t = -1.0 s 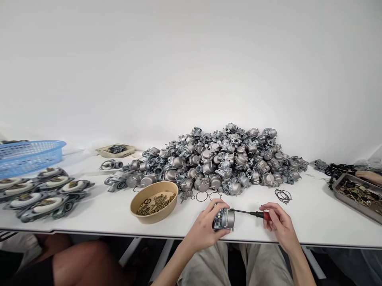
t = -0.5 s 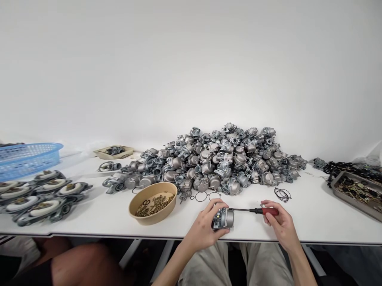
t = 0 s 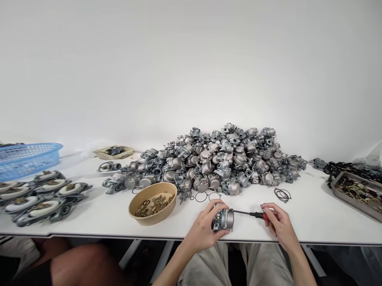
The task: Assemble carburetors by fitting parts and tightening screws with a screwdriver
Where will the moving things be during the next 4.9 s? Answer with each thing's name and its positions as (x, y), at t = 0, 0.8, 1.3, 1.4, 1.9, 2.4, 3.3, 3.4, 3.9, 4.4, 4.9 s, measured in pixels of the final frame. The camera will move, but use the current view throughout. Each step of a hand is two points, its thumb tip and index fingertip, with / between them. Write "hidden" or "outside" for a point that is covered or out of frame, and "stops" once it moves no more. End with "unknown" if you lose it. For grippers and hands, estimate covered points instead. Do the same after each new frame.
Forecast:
right hand: (265, 207)/(260, 210) (266, 210)/(264, 211) (264, 210)/(261, 205) (264, 210)/(261, 206) (267, 204)/(264, 203) (266, 203)/(264, 210) (267, 206)/(265, 207) (268, 206)/(264, 205) (270, 203)/(264, 211) stops

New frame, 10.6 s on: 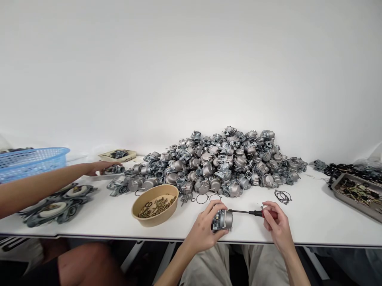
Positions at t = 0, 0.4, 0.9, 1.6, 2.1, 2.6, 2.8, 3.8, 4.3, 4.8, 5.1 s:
right hand: (265, 210)/(263, 205) (265, 209)/(263, 203) (265, 209)/(263, 202) (263, 211)/(263, 202) (264, 212)/(262, 202) (265, 213)/(264, 204) (265, 212)/(264, 204) (264, 212)/(264, 214) (266, 211)/(265, 215) (264, 212)/(261, 208) (264, 211)/(261, 208)

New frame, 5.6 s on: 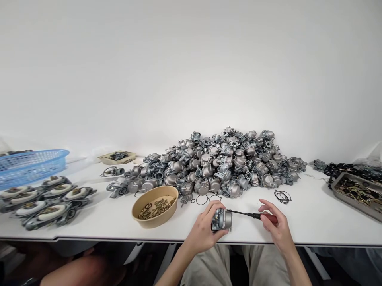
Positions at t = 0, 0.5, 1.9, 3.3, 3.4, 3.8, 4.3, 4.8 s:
right hand: (262, 212)/(259, 202) (263, 209)/(259, 206) (261, 208)/(260, 208) (263, 206)/(258, 204) (264, 204)/(258, 208) (264, 207)/(260, 204) (265, 211)/(261, 205) (265, 205)/(260, 211)

